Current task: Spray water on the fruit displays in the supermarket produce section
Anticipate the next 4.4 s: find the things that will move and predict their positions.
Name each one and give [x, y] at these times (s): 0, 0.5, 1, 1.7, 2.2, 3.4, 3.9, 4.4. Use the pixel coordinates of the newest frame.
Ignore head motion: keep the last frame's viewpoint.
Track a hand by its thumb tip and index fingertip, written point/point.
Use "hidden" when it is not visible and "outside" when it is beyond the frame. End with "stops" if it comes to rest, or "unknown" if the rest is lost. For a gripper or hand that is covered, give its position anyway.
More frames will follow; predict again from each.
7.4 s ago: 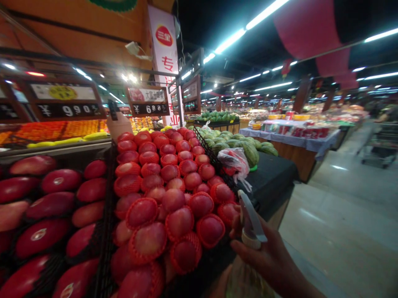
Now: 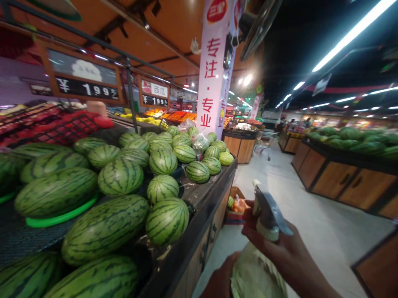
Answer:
clear green spray bottle: [260, 258] [221, 203] [234, 160] [212, 155] [205, 155] [200, 158] stops
left hand: [248, 285]/[247, 262] [214, 220]/[213, 209] [238, 176]/[226, 165] [217, 167]/[206, 161] [215, 165]/[196, 158] [212, 167]/[192, 165] unknown
right hand: [246, 227]/[245, 210] [211, 189]/[207, 176] [228, 144]/[224, 138] [204, 145]/[201, 139] [197, 145]/[193, 140] [190, 149]/[186, 146] unknown

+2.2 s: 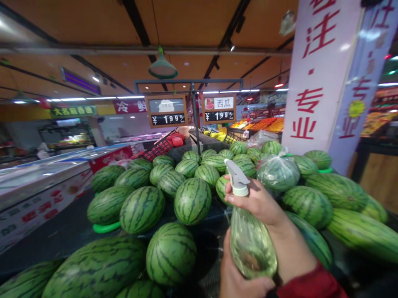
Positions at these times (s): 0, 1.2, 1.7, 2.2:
clear green spray bottle: [249, 225] [229, 230] [228, 233] [226, 236]
left hand: [272, 283]/[236, 215] [260, 278]/[230, 225] unknown
right hand: [226, 196]/[225, 182] [197, 208]/[196, 198] unknown

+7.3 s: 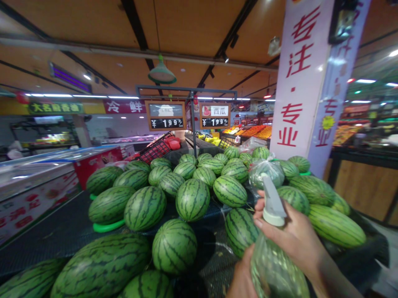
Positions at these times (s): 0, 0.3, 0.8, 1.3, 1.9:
clear green spray bottle: [277, 252] [275, 252] [273, 250] [269, 250] [270, 253]
right hand: [254, 217]/[256, 201] [253, 216]/[255, 205] [251, 217]/[251, 201] [245, 218]/[241, 195] [246, 218]/[243, 195]

